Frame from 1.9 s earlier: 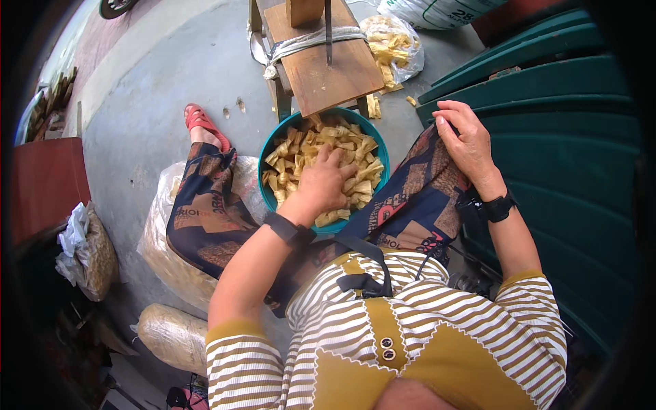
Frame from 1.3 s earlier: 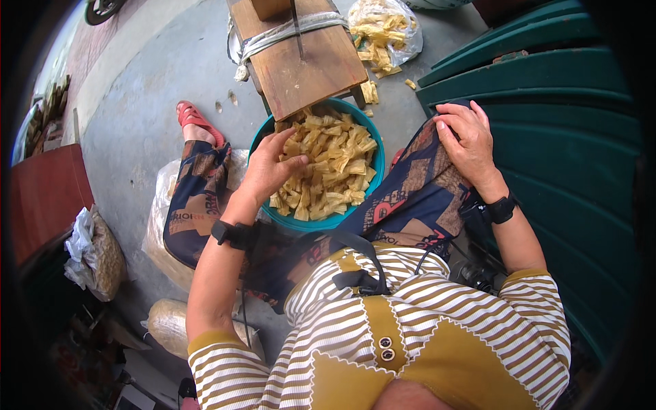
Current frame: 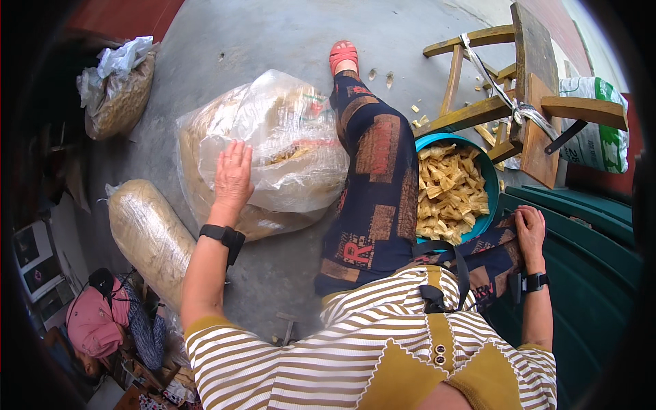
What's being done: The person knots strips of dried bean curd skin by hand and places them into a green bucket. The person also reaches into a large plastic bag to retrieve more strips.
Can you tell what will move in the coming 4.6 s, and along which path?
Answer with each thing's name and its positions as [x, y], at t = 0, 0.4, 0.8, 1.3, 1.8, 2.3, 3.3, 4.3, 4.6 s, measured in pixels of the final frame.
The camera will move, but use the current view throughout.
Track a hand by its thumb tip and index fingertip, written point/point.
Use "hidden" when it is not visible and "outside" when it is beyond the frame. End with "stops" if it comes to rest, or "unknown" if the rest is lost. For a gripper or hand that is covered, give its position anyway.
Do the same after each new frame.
large clear plastic bag of bean curd strips: [261, 159] [261, 159] [258, 157] [247, 156] [245, 155] [246, 150] [238, 112] [263, 124] [260, 127]
bunch of yellow bean curd skin strips: hidden hidden [287, 136] [287, 136] [287, 136] [287, 136] [283, 104] [268, 133] [252, 131]
left hand: [242, 172]/[249, 148] [299, 177]/[306, 159] [260, 143]/[264, 106] [255, 137]/[248, 100] [293, 173]/[296, 172] [256, 190]/[257, 190] [291, 114]/[264, 97] [248, 185]/[240, 165] [220, 191]/[213, 171]
right hand: [520, 213]/[519, 213] [511, 224]/[510, 220] [406, 204]/[397, 193] [299, 132]/[288, 135] [300, 73]/[288, 72] [259, 74]/[236, 70] [266, 40]/[254, 42] [279, 67]/[259, 65] [265, 67]/[248, 66]

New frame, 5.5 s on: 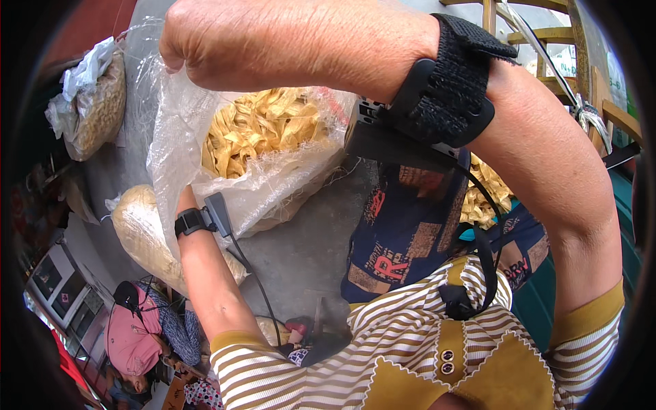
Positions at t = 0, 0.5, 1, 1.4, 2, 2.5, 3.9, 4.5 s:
large clear plastic bag of bean curd strips: [246, 154] [272, 134] [259, 136] [271, 90] [271, 106] [287, 93] [251, 114] [247, 128]
bunch of yellow bean curd skin strips: [261, 131] [261, 131] [261, 131] [300, 87] [320, 79] [333, 82] hidden hidden
left hand: [199, 180]/[189, 165] [253, 157]/[231, 145] [239, 147]/[235, 143] [317, 109]/[291, 80] [312, 99]/[306, 88] [342, 124]/[332, 105] [238, 93]/[224, 74] [203, 77]/[212, 97]
right hand: [208, 56]/[190, 64] [202, 31]/[188, 53] [210, 46]/[197, 56] outside [310, 6]/[297, 16] [322, 3]/[300, 6] [398, 101]/[371, 94] [427, 186]/[411, 180]

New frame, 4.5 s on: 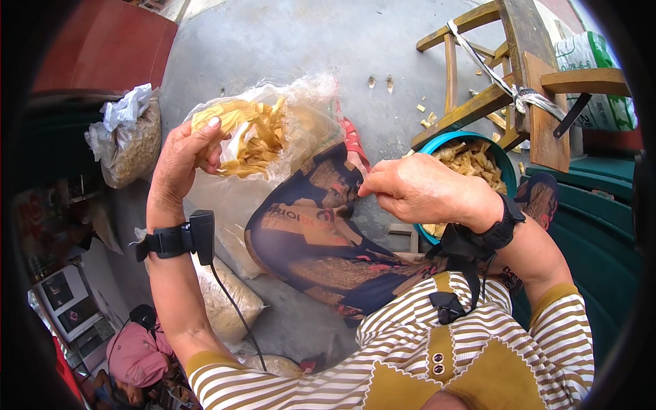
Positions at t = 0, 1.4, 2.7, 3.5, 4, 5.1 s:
long yellow bean curd skin strip: [234, 115] [391, 116] [522, 248] [509, 256] [513, 222] [516, 239]
right hand: [384, 195]/[372, 193] [519, 240]/[499, 249] [540, 256]/[524, 258] [529, 244]/[512, 249] [515, 242]/[519, 211] [549, 246]/[524, 262]

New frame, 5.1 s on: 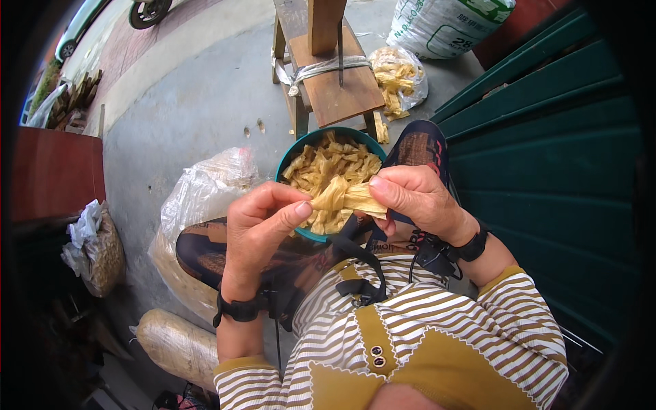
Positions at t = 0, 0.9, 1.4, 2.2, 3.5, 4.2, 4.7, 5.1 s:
long yellow bean curd skin strip: [336, 198] [350, 222] [346, 109] [348, 118] [353, 181] [346, 170] [364, 202] [336, 198]
left hand: [307, 209]/[304, 196] [318, 231]/[315, 224] [328, 114]/[315, 117] [352, 142]/[345, 120] [336, 168]/[344, 157] [312, 188]/[316, 181] [338, 202]/[343, 186] [329, 206]/[328, 185]
right hand: [376, 184]/[368, 213] [383, 220]/[396, 240] [373, 106]/[373, 114] [374, 95]/[362, 101] [372, 154]/[333, 143] [391, 155]/[384, 192] [361, 194]/[365, 236] [368, 183]/[380, 220]

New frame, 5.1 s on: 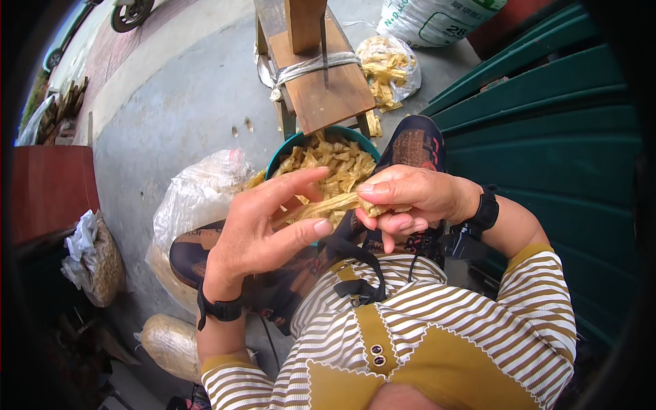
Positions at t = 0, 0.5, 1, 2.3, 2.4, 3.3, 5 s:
long yellow bean curd skin strip: [330, 206] [342, 184] [297, 85] [347, 209] [331, 187] [329, 176] [319, 194]
left hand: [323, 215]/[320, 192] [327, 188]/[321, 184] [296, 75]/[284, 89] [346, 208]/[337, 174] [330, 189]/[323, 168] [340, 192]/[344, 186] [295, 200]/[293, 195]
right hand: [363, 190]/[376, 226] [359, 185]/[378, 194] [360, 68]/[369, 78] [355, 176]/[344, 189] [365, 163]/[345, 157] [356, 172]/[358, 185] [345, 181]/[354, 195]

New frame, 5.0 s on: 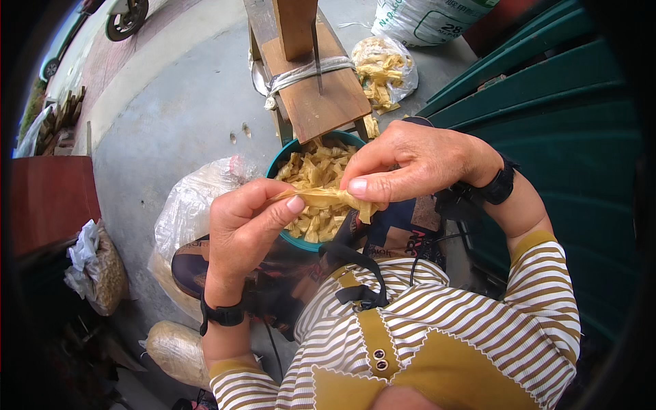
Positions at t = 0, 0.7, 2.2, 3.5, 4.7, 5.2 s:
long yellow bean curd skin strip: [323, 197] [318, 94] [303, 180] [445, 145] [337, 201] [332, 189]
left hand: [299, 203]/[297, 199] [304, 95]/[301, 101] [304, 178]/[296, 176] [382, 210]/[375, 183] [323, 196]/[307, 166] [340, 199]/[337, 187]
right hand: [349, 184]/[357, 196] [348, 85]/[349, 103] [354, 184]/[356, 213] [541, 132]/[522, 97] [361, 197]/[316, 179] [358, 193]/[360, 198]

